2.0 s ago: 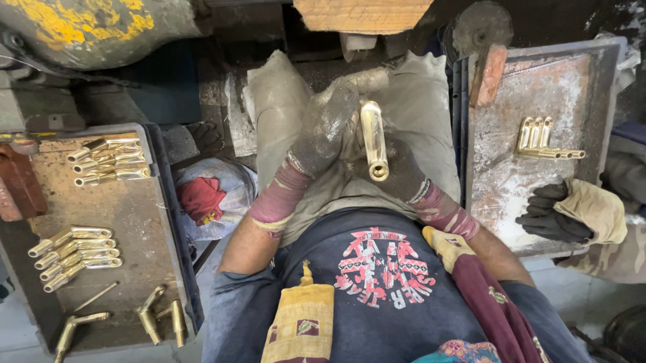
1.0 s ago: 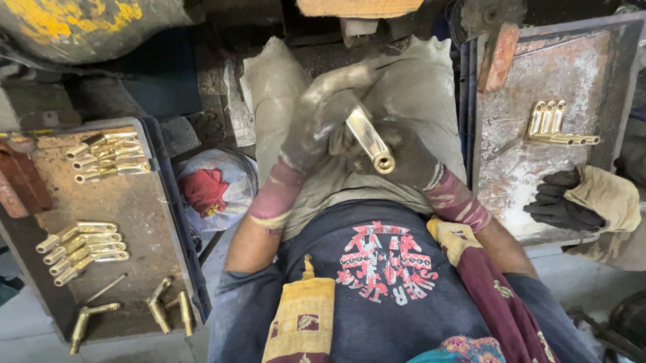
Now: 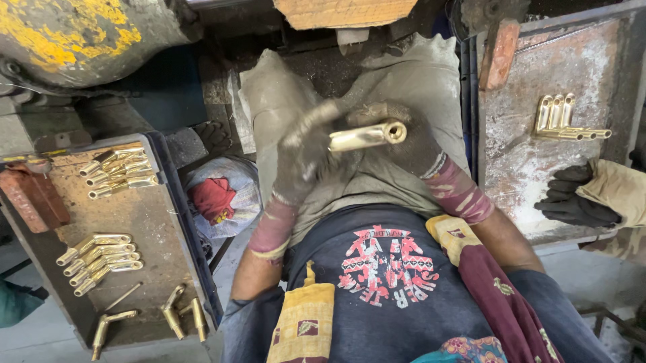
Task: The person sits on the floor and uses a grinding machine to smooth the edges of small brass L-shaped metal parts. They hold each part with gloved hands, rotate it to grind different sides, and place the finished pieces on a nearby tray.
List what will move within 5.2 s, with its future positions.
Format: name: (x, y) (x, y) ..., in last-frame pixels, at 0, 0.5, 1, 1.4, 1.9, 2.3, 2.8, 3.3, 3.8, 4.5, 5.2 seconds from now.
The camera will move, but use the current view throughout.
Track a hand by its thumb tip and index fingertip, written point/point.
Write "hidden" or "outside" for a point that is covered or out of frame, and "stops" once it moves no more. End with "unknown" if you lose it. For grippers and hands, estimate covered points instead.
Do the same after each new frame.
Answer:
brass L-shaped handle: (363, 137) (352, 76) (352, 63) (352, 61) (354, 61) (354, 62) (355, 72) (373, 132) (370, 134) (347, 144) (358, 104)
left hand: (330, 132)/(330, 109) (322, 67)/(327, 59) (321, 52)/(329, 48) (321, 49)/(330, 47) (322, 48)/(333, 46) (321, 49)/(332, 53) (320, 62)/(327, 52) (336, 134)/(337, 101) (340, 134)/(335, 104) (334, 103)/(329, 65) (321, 95)/(325, 74)
right hand: (368, 133)/(362, 120) (353, 92)/(351, 89) (352, 85)/(351, 79) (352, 83)/(351, 77) (353, 85)/(353, 78) (354, 85)/(354, 78) (355, 83)/(355, 74) (366, 124)/(360, 92) (366, 123)/(358, 101) (347, 166)/(340, 147) (366, 121)/(371, 92)

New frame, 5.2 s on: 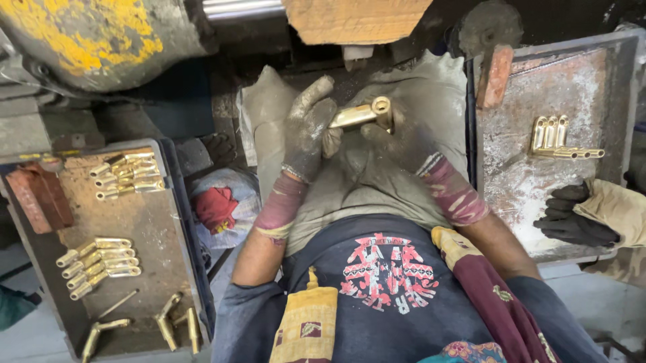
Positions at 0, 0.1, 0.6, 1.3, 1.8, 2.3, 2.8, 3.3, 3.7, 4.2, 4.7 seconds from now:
brass L-shaped handle: (359, 114) (360, 103) (356, 76) (357, 74) (358, 76) (362, 132) (339, 153) (343, 157) (381, 149) (367, 150) (356, 113)
left hand: (326, 104)/(329, 87) (330, 94)/(333, 78) (328, 65)/(330, 59) (329, 58)/(333, 55) (337, 70)/(336, 58) (328, 122)/(324, 98) (330, 111)/(322, 75) (349, 102)/(346, 73) (305, 145)/(316, 110) (347, 148)/(342, 119) (348, 126)/(337, 119)
right hand: (366, 130)/(371, 104) (367, 121)/(372, 102) (361, 101)/(365, 89) (361, 96)/(364, 82) (365, 96)/(367, 71) (370, 124)/(363, 104) (352, 177)/(343, 158) (343, 187)/(333, 166) (359, 170)/(353, 151) (381, 152)/(374, 135) (388, 104)/(365, 106)

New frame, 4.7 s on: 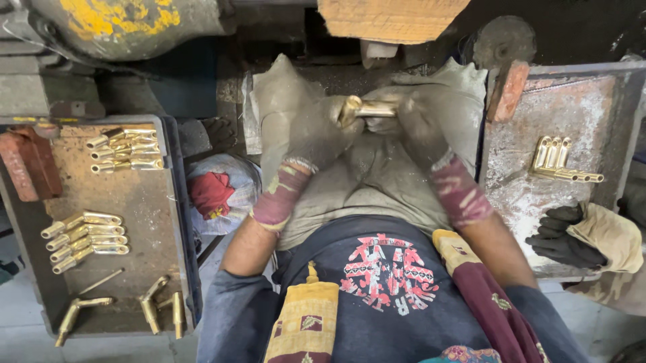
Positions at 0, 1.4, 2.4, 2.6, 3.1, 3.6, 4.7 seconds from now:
brass L-shaped handle: (369, 109) (365, 74) (365, 73) (365, 73) (387, 121) (384, 125) (357, 118)
reddish polishing compound bar: (509, 91) (509, 91) (509, 91) (509, 91) (509, 91) (509, 91) (551, 84)
left hand: (360, 121)/(349, 113) (359, 84)/(345, 76) (360, 83)/(345, 77) (364, 82)/(343, 77) (374, 123)/(377, 88) (368, 126)/(374, 91) (354, 136)/(361, 117)
right hand: (403, 102)/(378, 102) (396, 59)/(373, 69) (395, 62)/(375, 68) (399, 61)/(382, 67) (433, 133)/(400, 107) (426, 142)/(403, 114) (529, 81)/(566, 67)

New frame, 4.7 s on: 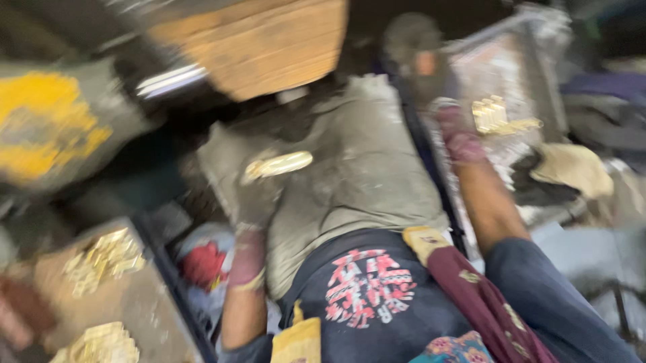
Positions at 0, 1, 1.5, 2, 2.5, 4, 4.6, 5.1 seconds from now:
brass L-shaped handle: (280, 165) (267, 127) (266, 126) (285, 146) (279, 150) (272, 125) (272, 124) (274, 136)
reddish polishing compound bar: (426, 65) (285, 150) (280, 153) (394, 65) (398, 87) stops
left hand: (285, 181)/(282, 163) (266, 133)/(260, 130) (262, 131)/(257, 129) (288, 155)/(274, 147) (277, 166)/(261, 152) (271, 136)/(259, 138) (273, 136)/(259, 136) (275, 151)/(260, 142)
right hand: (407, 70)/(430, 46) (278, 145)/(274, 144) (270, 139)/(268, 143) (381, 67)/(406, 48) (333, 121)/(315, 129) (309, 132)/(292, 106) (312, 133)/(294, 104) (302, 122)/(288, 123)

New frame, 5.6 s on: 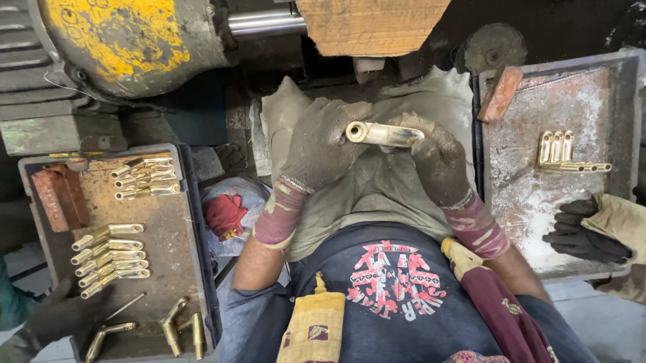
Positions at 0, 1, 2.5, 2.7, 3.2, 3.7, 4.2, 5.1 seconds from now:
brass L-shaped handle: (384, 135) (362, 91) (362, 85) (362, 85) (373, 130) (372, 140) (372, 151) (384, 125)
left hand: (372, 137)/(369, 106) (355, 107)/(345, 94) (359, 104)/(349, 89) (358, 101)/(348, 90) (352, 125)/(360, 96) (370, 128)/(369, 100) (374, 140)/(380, 106) (353, 133)/(353, 113)
right hand: (418, 143)/(401, 120) (387, 90)/(375, 95) (385, 80)/(372, 82) (390, 77)/(370, 86) (397, 152)/(384, 137) (389, 173)/(381, 161) (387, 181)/(383, 160) (382, 131)/(392, 113)

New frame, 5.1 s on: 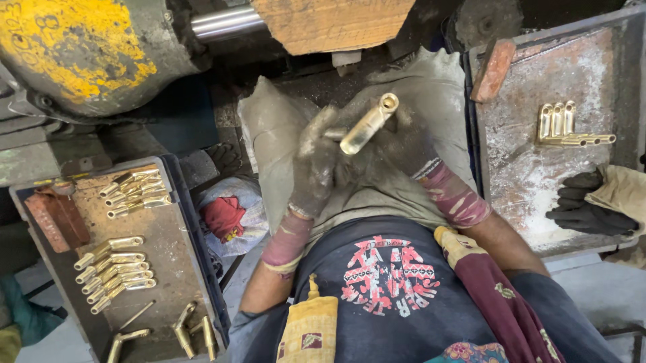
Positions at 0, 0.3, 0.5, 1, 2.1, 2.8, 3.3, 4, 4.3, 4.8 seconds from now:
brass L-shaped handle: (368, 124) (363, 101) (359, 91) (358, 80) (356, 78) (357, 77) (356, 79) (373, 141) (371, 130) (356, 85)
left hand: (333, 138)/(334, 114) (340, 110)/(339, 86) (330, 89)/(335, 73) (327, 77)/(328, 67) (329, 77)/(325, 66) (328, 79)/(323, 66) (326, 75)/(325, 54) (334, 148)/(326, 112) (339, 134)/(333, 117) (326, 77)/(333, 64)
right hand: (369, 129)/(378, 109) (366, 122)/(379, 95) (368, 106)/(373, 83) (364, 99)/(362, 78) (365, 93)/(362, 87) (364, 95)/(364, 81) (365, 97)/(368, 72) (376, 125)/(374, 101) (380, 118)/(374, 96) (369, 105)/(367, 85)

